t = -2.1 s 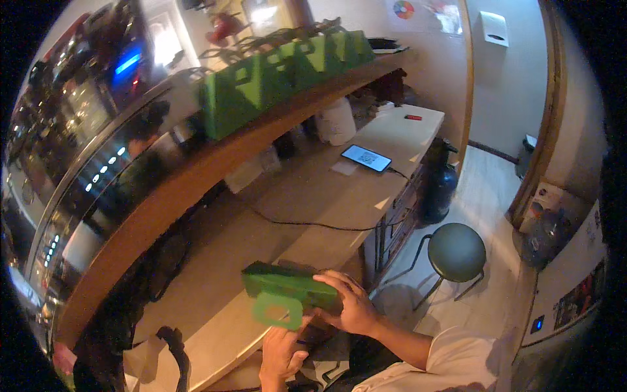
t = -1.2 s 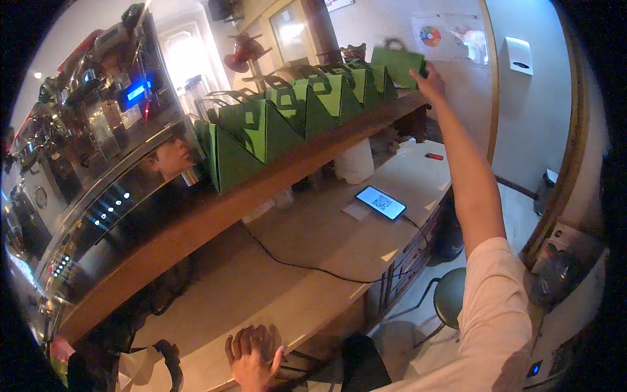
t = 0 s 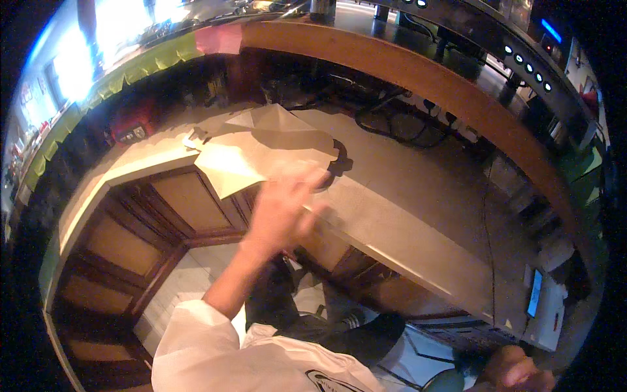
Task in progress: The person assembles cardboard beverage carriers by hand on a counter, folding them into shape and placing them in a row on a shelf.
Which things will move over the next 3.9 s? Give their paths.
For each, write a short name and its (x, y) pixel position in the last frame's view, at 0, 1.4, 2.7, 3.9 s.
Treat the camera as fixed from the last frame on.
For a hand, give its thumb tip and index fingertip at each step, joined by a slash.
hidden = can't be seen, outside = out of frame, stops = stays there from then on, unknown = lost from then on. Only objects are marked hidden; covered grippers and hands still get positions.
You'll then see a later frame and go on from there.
green and brown foldable cardboard carrier: (266, 152) (328, 187) (320, 177) (407, 233)
left hand: (323, 206)/(322, 173) (261, 235)/(260, 225) (277, 227)/(267, 207) (338, 253)/(337, 229)
right hand: outside (330, 234)/(323, 225) (303, 221)/(303, 216) (429, 302)/(430, 289)

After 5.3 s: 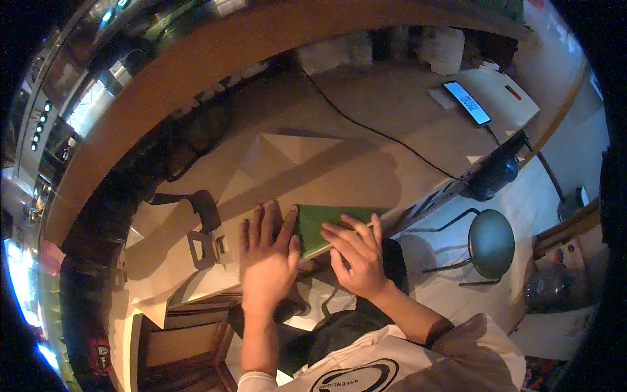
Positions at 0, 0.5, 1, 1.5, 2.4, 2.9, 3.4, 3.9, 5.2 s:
green and brown foldable cardboard carrier: (299, 201) (294, 198) (292, 199) (295, 215) (306, 192) (281, 217) (284, 204) (297, 186) (292, 191)
left hand: (295, 240)/(291, 210) (331, 255)/(310, 222) (313, 290)/(275, 262) outside/(350, 367) (326, 361)/(336, 340) (305, 340)/(301, 329) (305, 256)/(288, 233) (299, 240)/(289, 215) (296, 285)/(259, 258)
right hand: (336, 251)/(326, 234) (341, 246)/(330, 229) (338, 254)/(332, 225) (346, 283)/(392, 205) (358, 304)/(362, 280) (356, 262)/(342, 249) (337, 222)/(337, 200) (327, 258)/(318, 237) (382, 226)/(375, 206)

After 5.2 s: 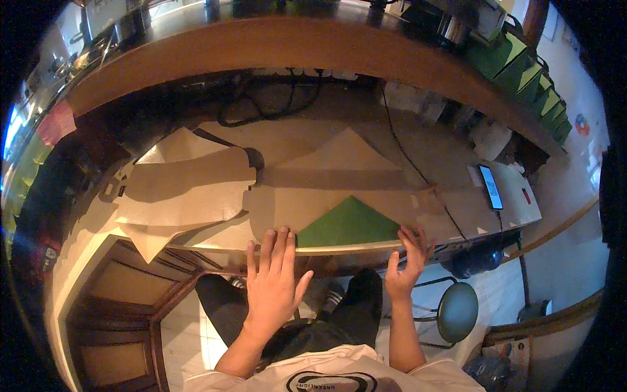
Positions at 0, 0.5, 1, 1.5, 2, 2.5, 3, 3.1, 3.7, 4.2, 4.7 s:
green and brown foldable cardboard carrier: (343, 191) (353, 218) (353, 220) (348, 206) (347, 213) (348, 204) (350, 191) (348, 189) (348, 181) (362, 190) (377, 199)
left hand: (308, 274)/(289, 235) (350, 343)/(355, 301) (281, 247)/(307, 229) (293, 233)/(297, 202) (282, 240)/(300, 220) (289, 228)/(301, 186) (313, 214)/(295, 186) (310, 211)/(293, 187) (312, 211)/(292, 180) (257, 194)/(275, 174) (239, 188)/(259, 160)
right hand: (397, 253)/(399, 234) (397, 247)/(417, 212) (411, 259)/(406, 247) (402, 234)/(406, 215) (402, 236)/(405, 222) (397, 236)/(402, 215) (378, 227)/(392, 224) (375, 226)/(392, 227) (378, 218)/(391, 214) (322, 286)/(327, 259) (392, 252)/(408, 224)

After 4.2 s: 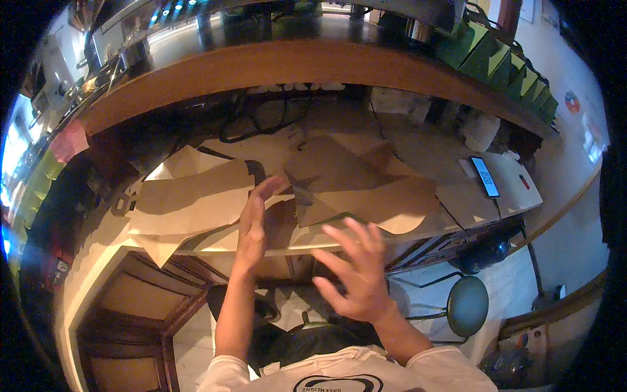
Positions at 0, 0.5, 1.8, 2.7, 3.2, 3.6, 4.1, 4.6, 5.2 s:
green and brown foldable cardboard carrier: (355, 188) (370, 196) (353, 211) (346, 202) (350, 204) (350, 212) (352, 214) (353, 216) (337, 140)
left hand: (259, 198)/(275, 181) (244, 193)/(260, 169) (296, 228)/(297, 213) (297, 223)/(289, 200) (296, 223)/(287, 179) (305, 230)/(271, 171) (313, 241)/(304, 200) (321, 236)/(302, 190) (317, 120)/(307, 115)
right hand: (324, 279)/(325, 250) (389, 243)/(401, 216) (402, 229)/(399, 218) (388, 230)/(400, 200) (395, 222)/(406, 187) (400, 258)/(427, 177) (379, 231)/(400, 188) (411, 238)/(391, 198) (354, 131)/(368, 111)

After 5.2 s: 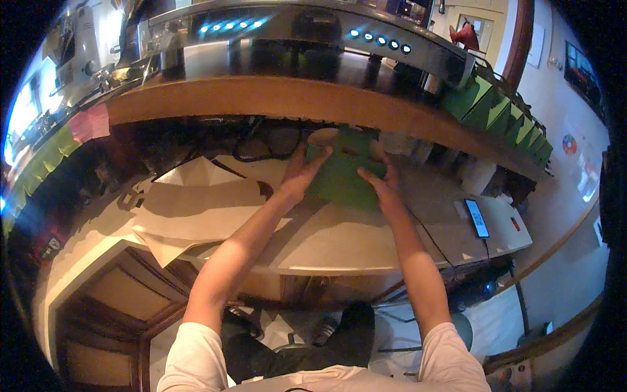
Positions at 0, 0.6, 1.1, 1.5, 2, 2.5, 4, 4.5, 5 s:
green and brown foldable cardboard carrier: (345, 174) (340, 179) (338, 184) (337, 185) (338, 185) (339, 185) (339, 189) stops
left hand: (330, 154)/(320, 147) (320, 156)/(306, 147) (322, 158)/(313, 147) (324, 157)/(316, 151) (323, 152)/(317, 154) (332, 154)/(318, 151) (329, 175)/(325, 164) (317, 180)/(327, 165) (314, 177)/(324, 167)
right hand: (362, 168)/(376, 150) (349, 180)/(367, 144) (351, 177)/(354, 155) (354, 168)/(354, 160) (356, 165)/(356, 163) (356, 162)/(360, 160) (353, 174)/(353, 160) (355, 183)/(349, 171) (347, 193)/(349, 171)

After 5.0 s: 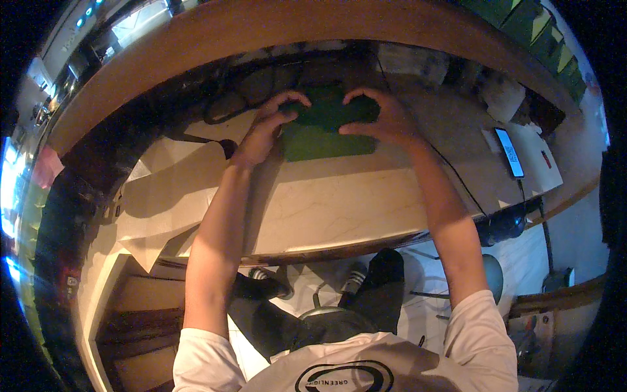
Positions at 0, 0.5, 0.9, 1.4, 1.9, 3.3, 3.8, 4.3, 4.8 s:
left hand: (298, 123)/(309, 106) (323, 128)/(306, 92) (323, 127)/(309, 92) (320, 124)/(307, 92) (319, 130)/(307, 93) (320, 119)/(303, 91) (320, 118)/(300, 84) (302, 100)/(280, 77) (293, 106)/(291, 93)
right hand: (347, 133)/(346, 103) (338, 132)/(339, 93) (339, 130)/(343, 90) (336, 127)/(340, 91) (344, 130)/(344, 95) (337, 122)/(345, 86) (337, 122)/(347, 88) (340, 114)/(348, 92) (340, 109)/(348, 91)

